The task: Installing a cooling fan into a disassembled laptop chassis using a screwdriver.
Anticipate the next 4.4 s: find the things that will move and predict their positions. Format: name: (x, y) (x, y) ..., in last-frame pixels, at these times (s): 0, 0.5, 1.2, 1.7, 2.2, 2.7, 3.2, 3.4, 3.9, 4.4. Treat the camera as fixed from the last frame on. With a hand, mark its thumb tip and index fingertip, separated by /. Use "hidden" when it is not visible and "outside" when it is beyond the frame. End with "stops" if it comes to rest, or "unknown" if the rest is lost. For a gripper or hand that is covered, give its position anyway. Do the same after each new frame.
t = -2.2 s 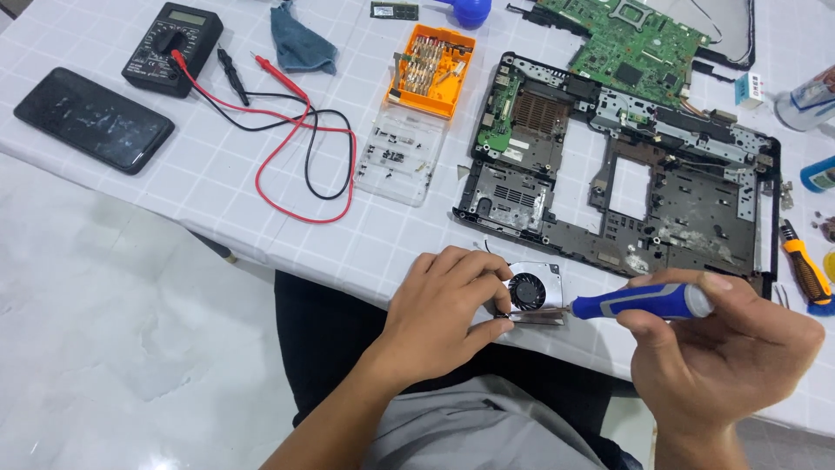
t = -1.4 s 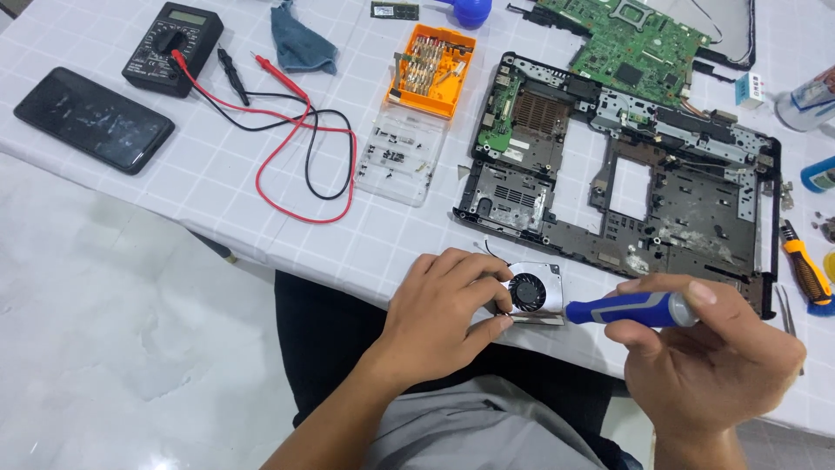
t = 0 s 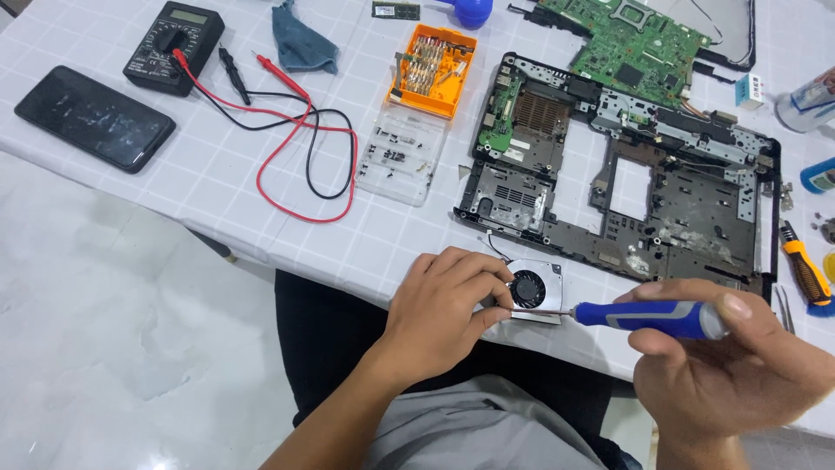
blue and grey screwdriver: (630, 315) (632, 324) (633, 324) (639, 312) (644, 311) (643, 308) (703, 286) (708, 267) (692, 259) (688, 259)
left hand: (506, 313)/(506, 309) (504, 308)/(504, 304) (504, 312)/(515, 277) (504, 312)/(509, 264) (508, 314)/(511, 264) (507, 313)/(512, 266) (513, 313)/(513, 262) (535, 317)/(537, 275) (562, 323)/(562, 290) (563, 324)/(561, 280)
right hand: (634, 342)/(737, 304) (646, 358)/(751, 333) (647, 357)/(745, 324) (657, 332)/(756, 307) (667, 328)/(759, 304) (663, 322)/(754, 299) (732, 295)/(792, 267) (739, 267)/(818, 243) (700, 273)/(792, 245) (696, 274)/(788, 247)

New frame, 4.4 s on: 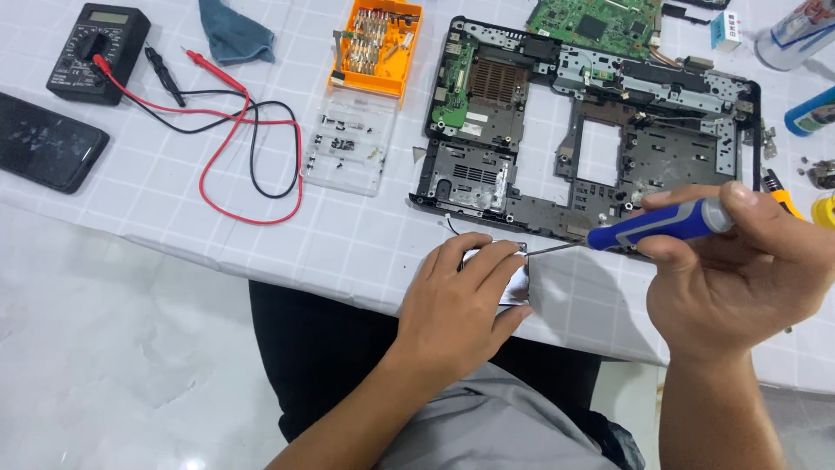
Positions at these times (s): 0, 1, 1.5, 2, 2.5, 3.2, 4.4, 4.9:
right hand: (648, 245)/(742, 207) (637, 246)/(732, 201) (636, 243)/(729, 199) (636, 245)/(728, 201) (634, 244)/(726, 198) (632, 242)/(720, 194) stops

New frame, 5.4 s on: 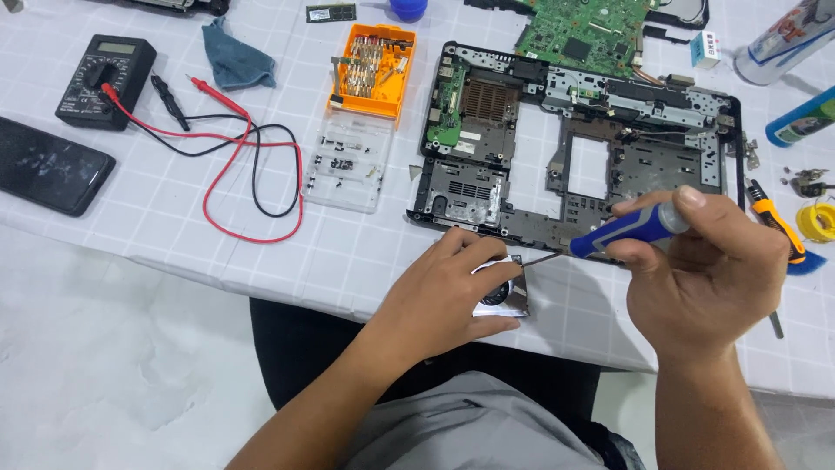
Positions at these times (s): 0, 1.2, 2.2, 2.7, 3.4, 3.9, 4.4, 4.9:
blue and grey screwdriver: (617, 232) (611, 233) (613, 251) (614, 255) (594, 258) (582, 244) (590, 229) (590, 246)
right hand: (617, 253)/(694, 211) (608, 253)/(683, 207) (609, 276)/(685, 227) (605, 272)/(682, 225) (605, 276)/(646, 232) (605, 242)/(622, 222) (606, 236)/(633, 199) (616, 254)/(644, 225)

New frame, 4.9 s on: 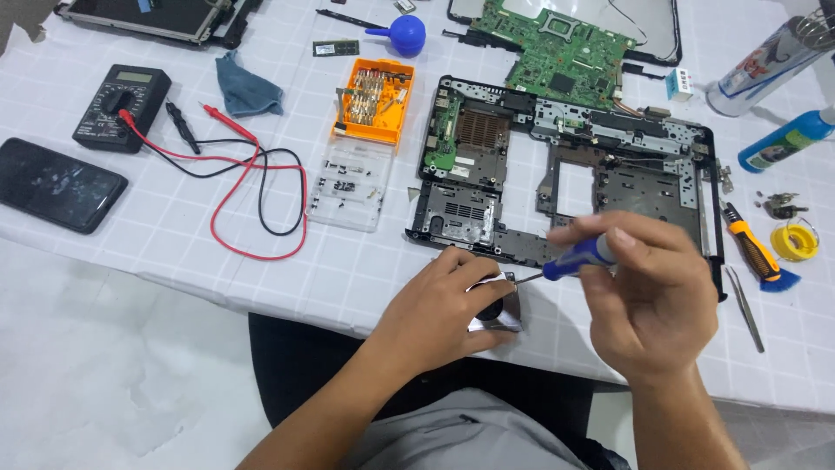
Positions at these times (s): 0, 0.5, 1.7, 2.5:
blue and grey screwdriver: (574, 260) (587, 263) (579, 251) (578, 243)
right hand: (597, 267)/(620, 241) (600, 266)/(634, 242) (599, 239)/(633, 238) (597, 249)/(624, 231)

